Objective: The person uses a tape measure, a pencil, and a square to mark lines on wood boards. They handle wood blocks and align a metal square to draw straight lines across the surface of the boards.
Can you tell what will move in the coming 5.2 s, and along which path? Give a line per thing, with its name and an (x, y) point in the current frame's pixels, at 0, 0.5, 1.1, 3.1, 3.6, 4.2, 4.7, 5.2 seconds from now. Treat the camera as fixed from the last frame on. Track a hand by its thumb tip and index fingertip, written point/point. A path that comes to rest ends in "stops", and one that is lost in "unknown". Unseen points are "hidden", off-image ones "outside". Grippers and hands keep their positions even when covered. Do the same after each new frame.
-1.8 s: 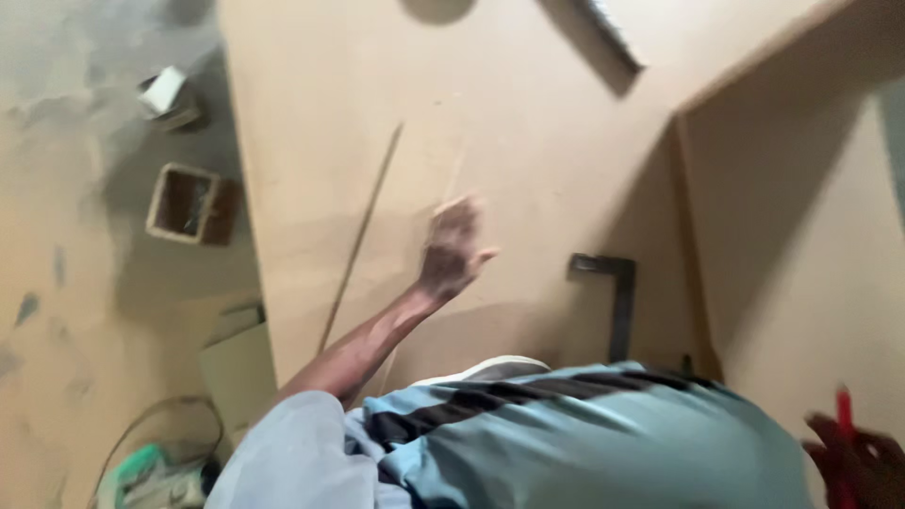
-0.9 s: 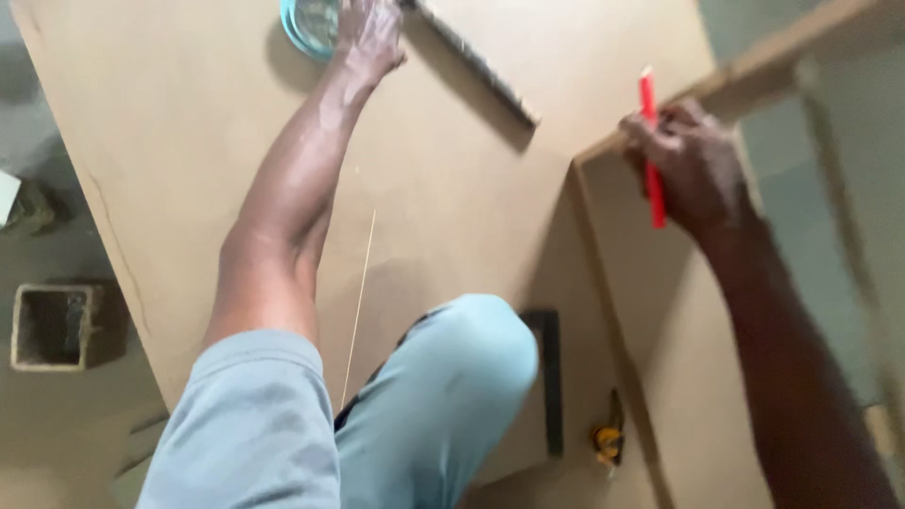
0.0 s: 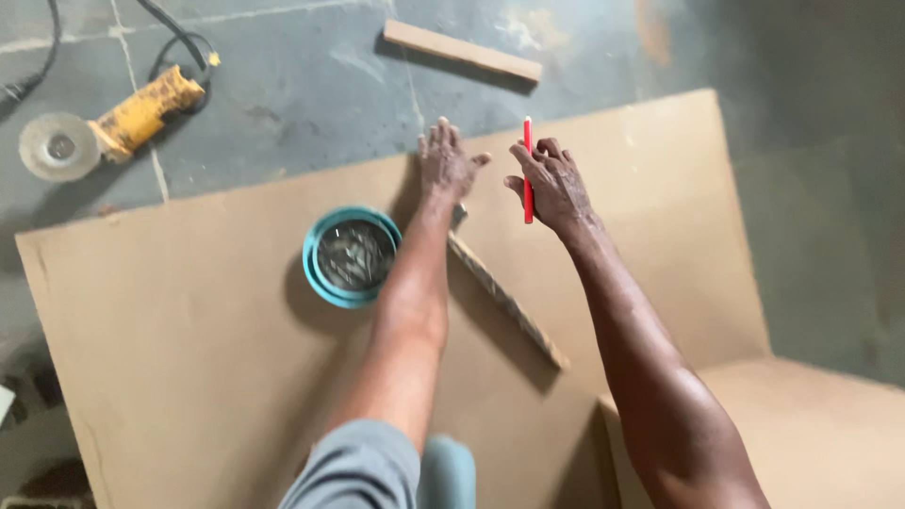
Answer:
red pencil: (527, 171) (506, 82) (503, 60) hidden hidden outside outside outside
wooden strip: (462, 52) (467, 48) (461, 29) hidden hidden outside outside outside
right hand: (507, 185)/(515, 149) (493, 106)/(503, 68) (499, 75)/(508, 58) unknown

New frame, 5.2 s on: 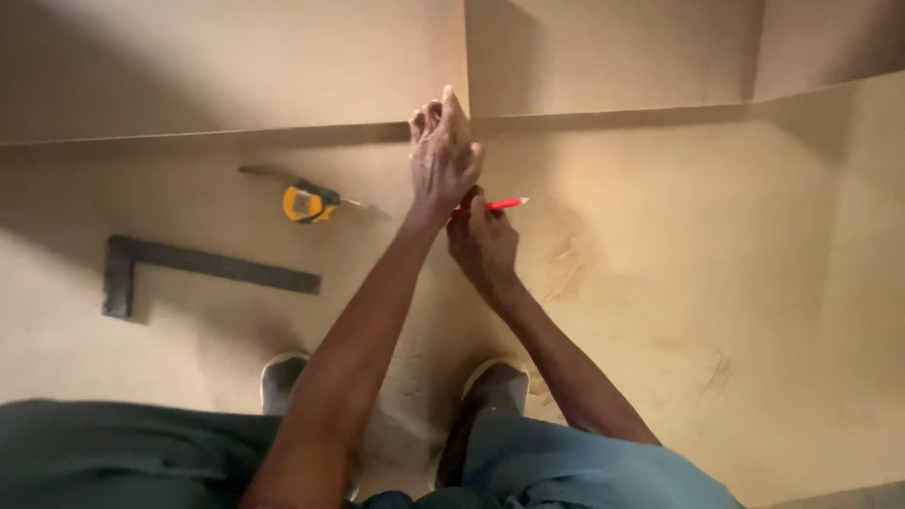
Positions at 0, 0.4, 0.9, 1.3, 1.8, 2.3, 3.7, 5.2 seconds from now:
red pencil: (484, 208) (482, 211) (484, 216) (485, 215) (483, 217) (484, 216) (491, 216) (476, 309)
wooden strip: (461, 88) (457, 94) (460, 94) (461, 89) (460, 90) (460, 89) (462, 94) (470, 225)
left hand: (472, 147)/(445, 90) (468, 152)/(442, 87) (470, 156)/(445, 92) (471, 156)/(452, 89) (470, 155)/(450, 88) (471, 155)/(449, 88) (474, 150)/(452, 93) (476, 156)/(466, 152)
right hand: (456, 212)/(468, 192) (453, 214)/(470, 189) (455, 213)/(471, 194) (456, 215)/(473, 194) (455, 216)/(475, 193) (455, 217)/(474, 193) (462, 222)/(474, 193) (471, 312)/(484, 289)

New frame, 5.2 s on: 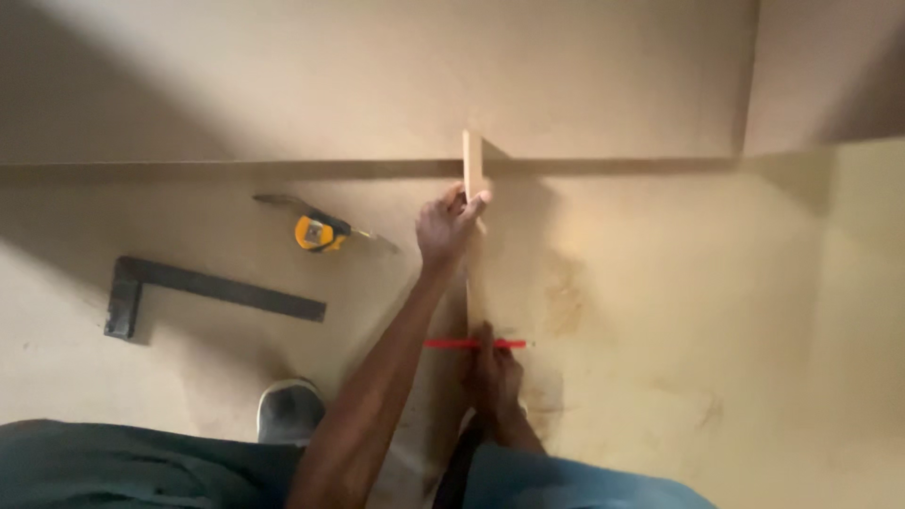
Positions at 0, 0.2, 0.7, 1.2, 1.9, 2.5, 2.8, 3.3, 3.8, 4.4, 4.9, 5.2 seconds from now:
red pencil: (478, 344) (479, 349) (488, 348) (482, 346) (586, 318) (557, 111) (556, 115) (549, 114) (547, 115) (549, 113) (535, 108) (536, 109)
wooden strip: (475, 262) (476, 259) (477, 257) (476, 256) (474, 263) (473, 285) stops
left hand: (485, 198)/(475, 193) (484, 180)/(478, 174) (484, 169)/(480, 160) (485, 171)/(480, 163) (484, 172)/(479, 163) (479, 208)/(474, 197) (481, 207)/(474, 195) stops
right hand: (473, 347)/(486, 324) (476, 353)/(489, 330) (470, 355)/(494, 327) (464, 352)/(485, 324) (567, 294)/(555, 300) (526, 108)/(516, 120) (527, 104)/(515, 110) (513, 107)/(503, 115) (510, 107)/(500, 115) (515, 104)/(506, 111) (500, 103)/(489, 111) (499, 103)/(488, 109)

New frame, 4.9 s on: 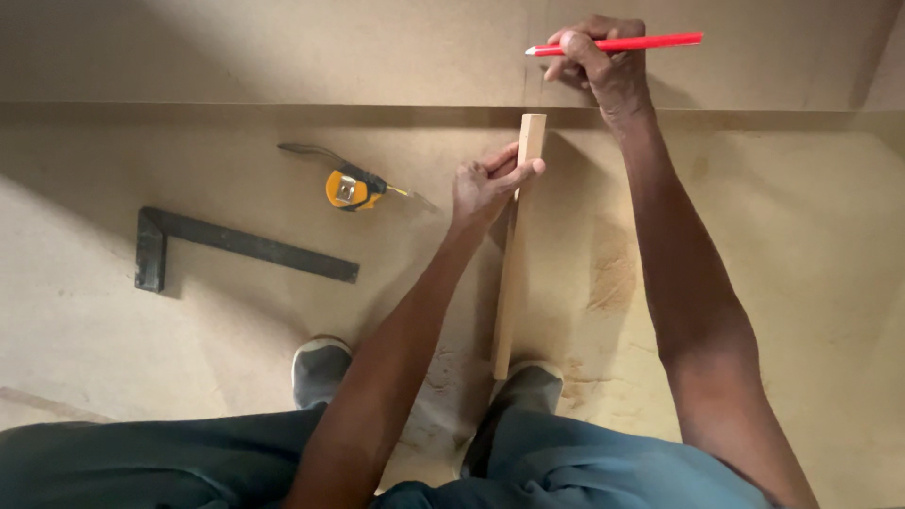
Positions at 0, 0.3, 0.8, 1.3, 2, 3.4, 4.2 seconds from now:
red pencil: (614, 45) (615, 47) (609, 50) (674, 75) (525, 245) (535, 211) (538, 205)
wooden strip: (515, 246) (515, 247) (515, 248) (516, 246) (528, 178) (532, 155) (532, 156)
left hand: (535, 163)/(528, 144) (537, 164)/(527, 144) (535, 164)/(526, 144) (534, 161)/(526, 143) (555, 164)/(518, 108) (543, 146)/(531, 74) (548, 142)/(534, 75)
right hand: (569, 38)/(553, 47) (569, 38)/(553, 45) (561, 39)/(549, 51) (660, 49)/(636, 37) (507, 245)/(526, 220) (501, 219)/(530, 201) (503, 215)/(524, 196)

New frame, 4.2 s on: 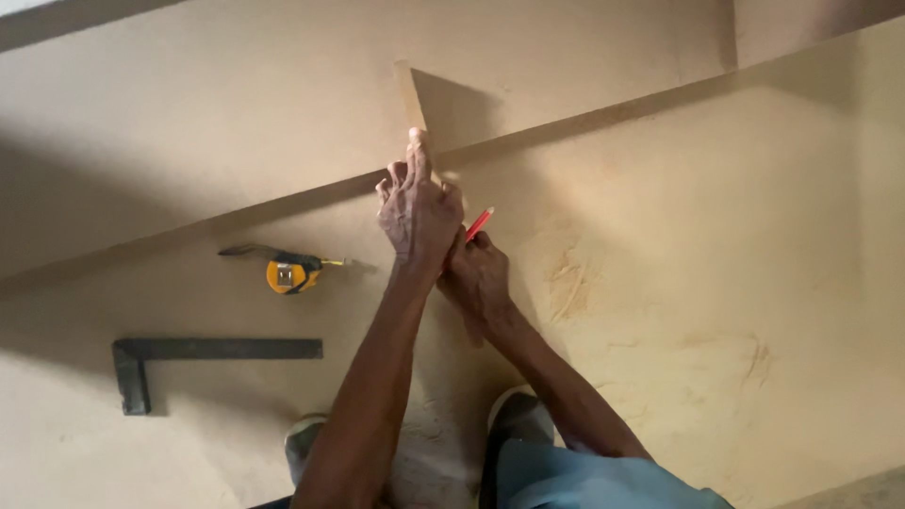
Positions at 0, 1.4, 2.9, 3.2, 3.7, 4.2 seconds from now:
red pencil: (468, 238) (476, 233) (492, 131) (469, 95) (506, 82) (405, 70)
left hand: (447, 183)/(411, 130) (448, 187)/(410, 131) (445, 205)/(415, 125) (442, 201)/(416, 127) (436, 180)/(419, 125) (448, 179)/(421, 125)
right hand: (439, 257)/(452, 234) (445, 259)/(463, 225) (468, 117)/(459, 127) (437, 96)/(444, 97) (467, 79)/(462, 103) (399, 93)/(416, 93)

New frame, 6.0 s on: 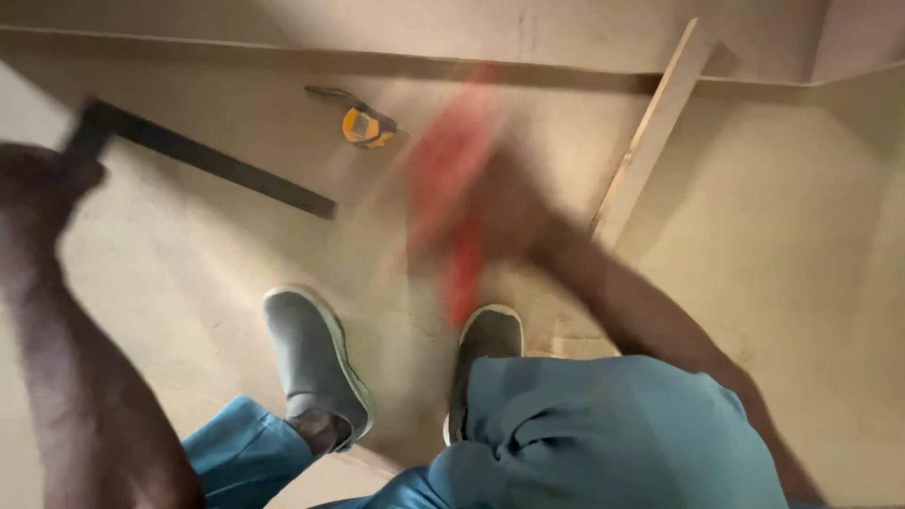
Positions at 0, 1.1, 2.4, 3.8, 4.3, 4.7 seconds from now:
red pencil: (464, 198) outside (583, 137) (548, 86) (540, 91) (566, 88)
black metal try square: (184, 148) outside (507, 4) stops
left hand: (122, 195)/(99, 201) (430, 96)/(433, 32) (469, 84)/(494, 44) (469, 86)/(499, 43) stops
right hand: (582, 64)/(572, 81) outside (579, 112)/(571, 103) (538, 63)/(531, 53) (529, 73)/(528, 58) (560, 66)/(549, 66)

